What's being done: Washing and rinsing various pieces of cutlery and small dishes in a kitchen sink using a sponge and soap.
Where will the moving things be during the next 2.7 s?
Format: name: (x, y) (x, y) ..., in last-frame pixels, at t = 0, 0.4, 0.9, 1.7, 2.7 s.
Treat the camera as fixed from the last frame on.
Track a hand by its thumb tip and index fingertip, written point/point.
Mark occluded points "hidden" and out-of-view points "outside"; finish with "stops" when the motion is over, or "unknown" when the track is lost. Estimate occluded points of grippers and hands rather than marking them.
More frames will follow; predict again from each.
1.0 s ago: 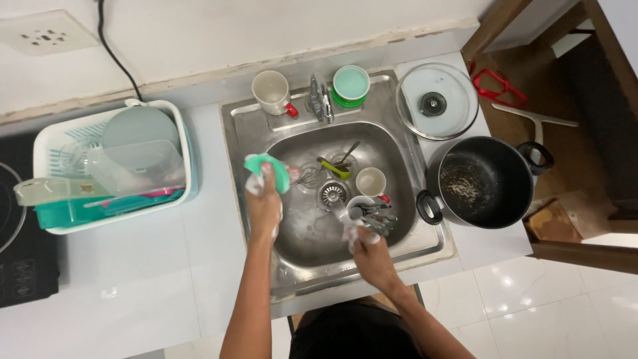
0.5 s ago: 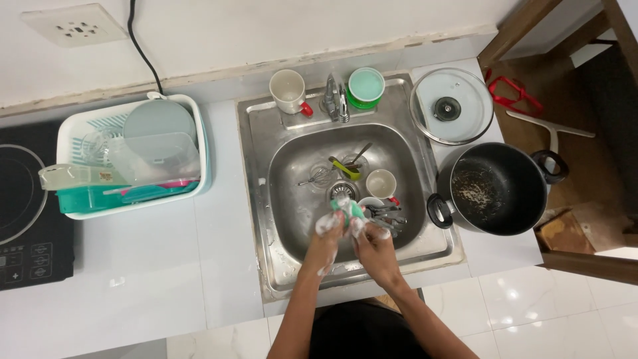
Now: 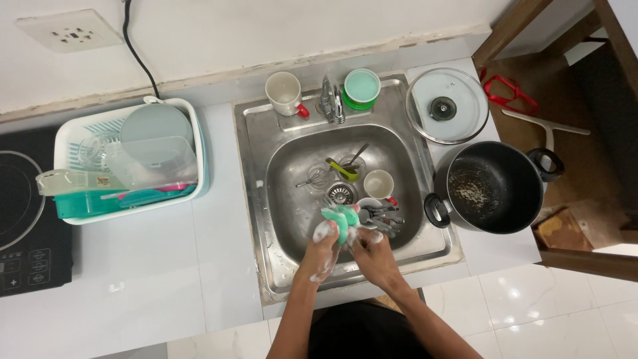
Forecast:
green soapy sponge: (340, 219) (324, 210) (340, 222) (313, 238) (310, 248)
small metal cutlery piece: (354, 226) (341, 231) (341, 202) (375, 212) hidden
left hand: (340, 218)/(349, 219) (332, 213)/(329, 211) (349, 221)/(342, 224) (320, 240)/(302, 233) (312, 247)/(313, 240)
right hand: (355, 234)/(358, 255) (354, 241)/(353, 257) (344, 205)/(335, 208) (386, 206)/(389, 208) (374, 160)/(372, 165)

